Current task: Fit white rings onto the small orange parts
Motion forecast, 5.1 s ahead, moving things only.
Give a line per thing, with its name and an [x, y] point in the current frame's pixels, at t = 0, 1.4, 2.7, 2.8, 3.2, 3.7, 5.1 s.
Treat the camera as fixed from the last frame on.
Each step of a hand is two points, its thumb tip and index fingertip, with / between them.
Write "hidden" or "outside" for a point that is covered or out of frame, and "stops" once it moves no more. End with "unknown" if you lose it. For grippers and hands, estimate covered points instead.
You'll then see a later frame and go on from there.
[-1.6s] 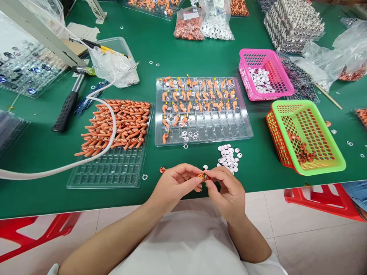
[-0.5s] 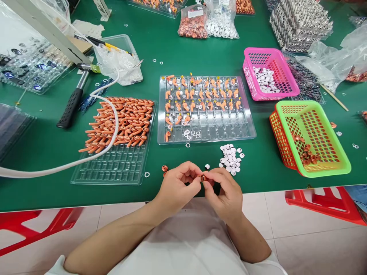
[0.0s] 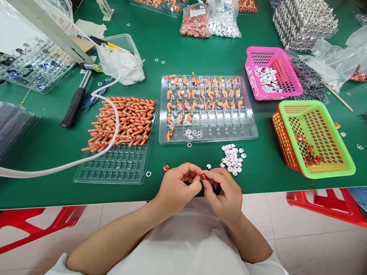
left hand: [200, 179]/[202, 176] [207, 172]/[208, 170] [205, 178]/[209, 174] [205, 178]/[209, 173] [204, 180]/[210, 179] [204, 177]/[207, 176] [204, 173]/[208, 170]
right hand: [207, 181]/[202, 175] [210, 180]/[207, 175] [212, 181]/[210, 177] [213, 180]/[210, 176] [212, 179]/[208, 175] [211, 179]/[206, 175] [212, 176]/[206, 170]

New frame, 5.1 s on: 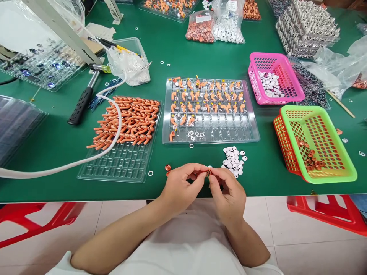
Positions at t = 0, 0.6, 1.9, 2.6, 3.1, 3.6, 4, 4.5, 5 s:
small orange earbud-shaped part: [209, 173] [207, 173] [209, 177] [212, 178] [211, 183] stops
left hand: [205, 174]/[209, 171] [202, 174]/[208, 171] [207, 176]/[211, 174] [209, 179]/[211, 177] [207, 184]/[214, 186] [204, 187]/[213, 188] [203, 186]/[212, 189] [201, 185]/[212, 187] [200, 186]/[211, 188]
right hand: [213, 178]/[208, 172] [212, 178]/[207, 173] [212, 182]/[209, 175] [215, 181]/[215, 176] [214, 186]/[211, 179] [214, 188]/[211, 181] [214, 189]/[211, 182] [211, 191]/[209, 180] [212, 189]/[210, 182]

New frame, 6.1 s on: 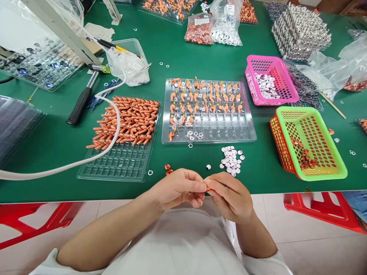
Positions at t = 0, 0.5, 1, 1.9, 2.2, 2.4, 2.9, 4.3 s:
left hand: [209, 187]/[204, 193] [210, 184]/[207, 189] [211, 186]/[206, 186] [209, 189]/[213, 190] [208, 190]/[214, 188] [208, 189]/[212, 186] [211, 188]/[209, 185] [209, 196]/[204, 168]
right hand: [214, 191]/[206, 183] [214, 192]/[207, 183] [215, 190]/[207, 183] [211, 188]/[210, 183] [212, 186]/[211, 183] [212, 185]/[209, 183] [213, 187]/[209, 183] [210, 185]/[204, 174]

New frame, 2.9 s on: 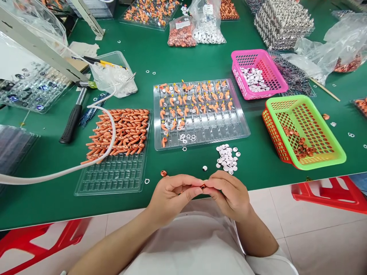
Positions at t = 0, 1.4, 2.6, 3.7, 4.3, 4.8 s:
small orange earbud-shaped part: [203, 186] [200, 184] [196, 191] [200, 184] stops
left hand: [204, 190]/[204, 187] [205, 198]/[198, 170] [204, 199]/[201, 181] [201, 183]/[198, 182] [202, 185]/[196, 187] [199, 185]/[192, 187]
right hand: [207, 189]/[203, 185] [205, 187]/[196, 177] [204, 196]/[196, 183] [206, 185]/[196, 180] [203, 183]/[205, 193] [200, 192]/[195, 173]

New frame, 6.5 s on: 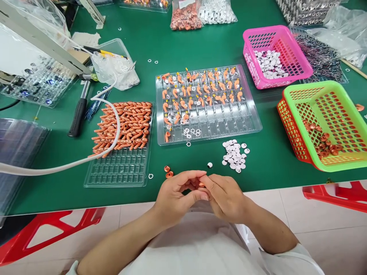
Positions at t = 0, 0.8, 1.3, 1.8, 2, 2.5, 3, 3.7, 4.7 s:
small orange earbud-shaped part: [202, 185] [196, 185] [183, 179] [103, 162] [98, 158] [97, 154] [102, 158] [98, 157] [111, 154]
left hand: [207, 193]/[207, 175] [200, 193]/[203, 187] [180, 189]/[185, 186] [102, 165]/[106, 161] [94, 160]/[99, 156] [105, 155]/[109, 158] [110, 157]/[111, 157] [106, 155]/[108, 162] [113, 158]/[110, 160]

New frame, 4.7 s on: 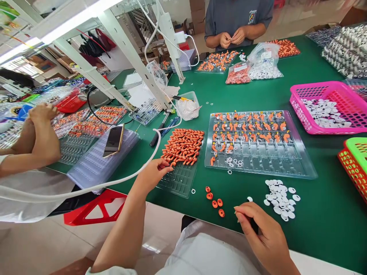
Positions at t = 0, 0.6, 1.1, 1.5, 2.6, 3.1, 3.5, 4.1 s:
small orange earbud-shaped part: [171, 164] [164, 163] [169, 163] [170, 162] [162, 169] [158, 166] [157, 165] [166, 164]
left hand: [172, 167]/[169, 168] [164, 166]/[164, 168] [170, 164]/[167, 170] [169, 164]/[166, 168] [159, 171]/[163, 171] [155, 170]/[159, 170] [156, 169]/[160, 170] [164, 165]/[169, 168]
right hand: [241, 216]/[235, 215] [240, 217]/[234, 214] [240, 215]/[234, 214] [240, 215]/[234, 215] [206, 197]/[194, 195] [170, 161]/[171, 159] [171, 160]/[172, 159] [171, 156]/[174, 159]

